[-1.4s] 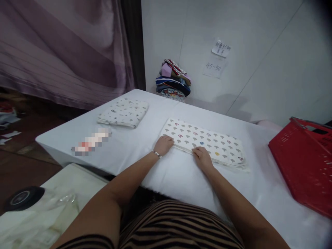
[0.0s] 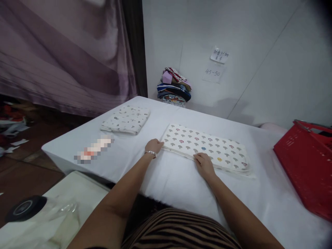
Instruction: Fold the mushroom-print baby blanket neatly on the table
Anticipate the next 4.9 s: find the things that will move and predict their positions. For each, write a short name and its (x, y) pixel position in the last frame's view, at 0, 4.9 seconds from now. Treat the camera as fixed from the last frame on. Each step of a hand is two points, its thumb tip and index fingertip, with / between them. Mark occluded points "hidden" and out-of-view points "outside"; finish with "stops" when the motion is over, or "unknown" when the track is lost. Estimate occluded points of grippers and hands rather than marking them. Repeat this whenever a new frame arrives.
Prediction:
right hand: (196, 159)/(193, 156) (245, 165)/(244, 159)

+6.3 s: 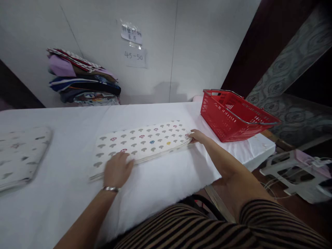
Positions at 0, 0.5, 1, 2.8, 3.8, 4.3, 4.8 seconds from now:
white mushroom-print baby blanket: (145, 143) (145, 143) (145, 142) (145, 143) (154, 145) (152, 149) (150, 150)
left hand: (132, 159)/(129, 156) (170, 152)/(170, 147) (174, 150)/(174, 145) (170, 150)/(175, 147) (143, 161)/(148, 155) (80, 193)/(83, 177) (92, 184)/(94, 185)
right hand: (186, 135)/(190, 131) (187, 134)/(190, 130) (188, 132)/(189, 128) (190, 139)/(190, 139) (174, 157)/(171, 150) (130, 174)/(122, 169) (103, 179)/(100, 178)

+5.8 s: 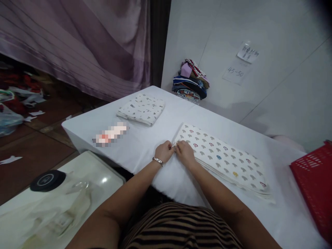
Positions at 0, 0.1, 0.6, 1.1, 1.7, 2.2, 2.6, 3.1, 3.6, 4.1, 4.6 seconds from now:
white mushroom-print baby blanket: (219, 156) (219, 156) (219, 156) (220, 154) (215, 150) (211, 149) (211, 149) (210, 150) (209, 150) (210, 149) (212, 150)
left hand: (172, 148)/(172, 148) (172, 148)/(171, 148) (172, 147)/(172, 146) (172, 146)/(171, 144) (175, 143)/(174, 139) (190, 145)/(186, 135) (198, 139)/(193, 131) (197, 137)/(192, 128) (197, 137)/(193, 128) (197, 137)/(193, 128) (196, 135)/(195, 131)
right hand: (176, 146)/(176, 148) (175, 147)/(175, 150) (175, 148)/(174, 150) (182, 153)/(175, 150) (193, 151)/(192, 145) (216, 148)/(217, 142) (221, 147)/(223, 142) (230, 150)/(233, 146) (243, 155)/(246, 151) (248, 161)/(248, 156) (249, 167)/(249, 162)

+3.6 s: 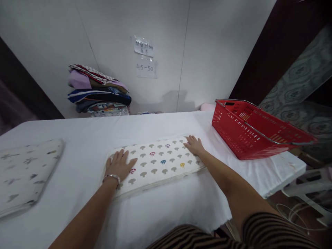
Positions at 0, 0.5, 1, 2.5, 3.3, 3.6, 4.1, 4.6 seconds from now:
white mushroom-print baby blanket: (157, 161) (157, 160) (159, 160) (161, 164) (162, 164) stops
left hand: (135, 159)/(127, 151) (135, 160)/(128, 151) (133, 159)/(131, 153) (148, 189)/(149, 177) (149, 190)/(149, 178) (136, 194)/(139, 181) (119, 202)/(123, 192) (132, 194)/(134, 190)
right hand: (185, 143)/(186, 138) (190, 146)/(189, 140) (192, 152)/(191, 146) (176, 171)/(174, 172) (173, 186)/(168, 175) (174, 186)/(168, 176) (173, 185)/(168, 177) (160, 183)/(158, 183)

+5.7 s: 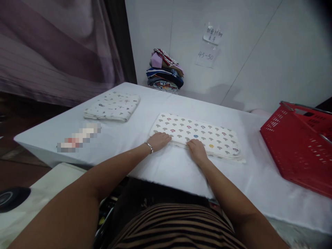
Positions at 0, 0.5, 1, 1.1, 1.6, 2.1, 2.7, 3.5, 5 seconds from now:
left hand: (167, 141)/(170, 141) (166, 141)/(170, 140) (167, 141)/(169, 140) (165, 141)/(168, 140) (165, 141)/(167, 138) (163, 139)/(166, 136) (160, 139)/(167, 136) (159, 139)/(165, 138) (173, 125)/(169, 118)
right hand: (189, 145)/(186, 145) (187, 146)/(185, 146) (186, 147)/(185, 144) (186, 147)/(184, 145) (187, 147)/(184, 144) (233, 157)/(229, 154) (235, 147)/(240, 154) (237, 153)/(240, 152) (199, 131)/(201, 126)

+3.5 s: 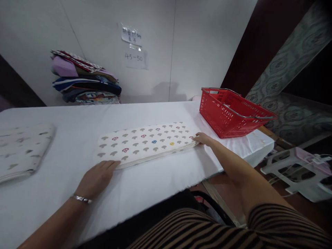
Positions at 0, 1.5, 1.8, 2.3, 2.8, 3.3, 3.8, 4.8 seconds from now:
white mushroom-print baby blanket: (148, 142) (150, 144) (151, 144) (150, 144) (148, 143) (149, 143) (155, 142) (155, 144)
left hand: (109, 169)/(119, 162) (125, 142)/(117, 136) (125, 142)/(117, 136) (125, 142)/(117, 136) (125, 141)/(117, 136) (125, 140)/(118, 135) (124, 142)/(118, 137) (93, 173)/(94, 183)
right hand: (192, 139)/(194, 137) (156, 135)/(157, 130) (138, 139)/(138, 131) (132, 139)/(134, 132) (166, 130)/(168, 124) (176, 129)/(177, 125) (181, 135)/(181, 130) (182, 134)/(182, 130)

